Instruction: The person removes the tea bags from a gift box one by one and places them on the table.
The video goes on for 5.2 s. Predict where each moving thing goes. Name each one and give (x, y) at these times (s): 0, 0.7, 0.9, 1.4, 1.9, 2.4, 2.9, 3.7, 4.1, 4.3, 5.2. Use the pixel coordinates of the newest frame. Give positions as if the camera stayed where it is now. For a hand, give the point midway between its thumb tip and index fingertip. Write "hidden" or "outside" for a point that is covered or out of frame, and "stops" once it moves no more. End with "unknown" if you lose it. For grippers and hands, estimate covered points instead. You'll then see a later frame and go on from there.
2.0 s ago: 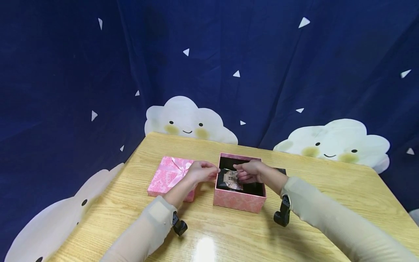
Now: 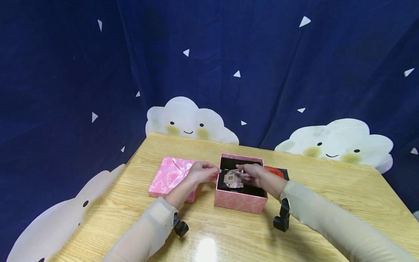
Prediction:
black tea bag with beige-pink label: (232, 179) (232, 178) (231, 177) (231, 177) (231, 176) (233, 174) (234, 172) (242, 168) (245, 169) (249, 170) (264, 172)
right hand: (239, 169) (236, 174) (236, 174) (234, 174) (235, 174) (238, 173) (240, 171) (250, 168) (255, 170) (259, 171) (274, 173)

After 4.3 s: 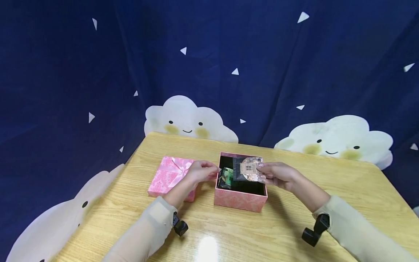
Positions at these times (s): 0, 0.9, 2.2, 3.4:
black tea bag with beige-pink label: (248, 169) (264, 171) (287, 176) hidden
right hand: (258, 169) (273, 171) (297, 176) unknown

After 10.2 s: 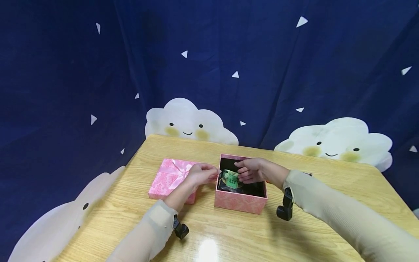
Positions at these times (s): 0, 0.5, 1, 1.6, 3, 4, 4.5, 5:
black tea bag with green label: (230, 181) (230, 181) (230, 181) (230, 180) (228, 176) (229, 174) (232, 171) (235, 168)

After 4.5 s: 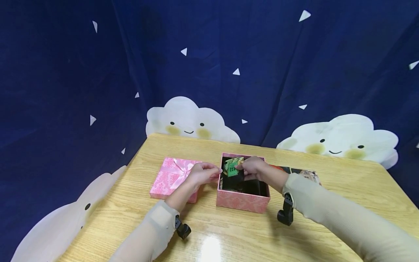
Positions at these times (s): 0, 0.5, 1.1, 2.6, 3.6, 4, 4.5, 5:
black tea bag with green label: (234, 170) (236, 167) (239, 167) (249, 167) (263, 167) (273, 169) (278, 170) (283, 172)
right hand: (237, 169) (240, 165) (244, 163) (254, 165) (268, 165) (278, 167) (282, 169) (288, 170)

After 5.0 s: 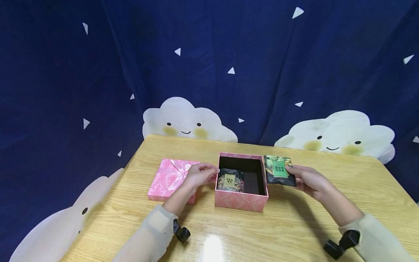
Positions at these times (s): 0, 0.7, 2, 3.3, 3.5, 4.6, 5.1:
black tea bag with green label: (280, 170) (284, 173) (288, 179) (284, 191) (283, 191) (284, 194) (284, 195)
right hand: (285, 168) (289, 171) (293, 177) (289, 188) (288, 189) (294, 194) (295, 195)

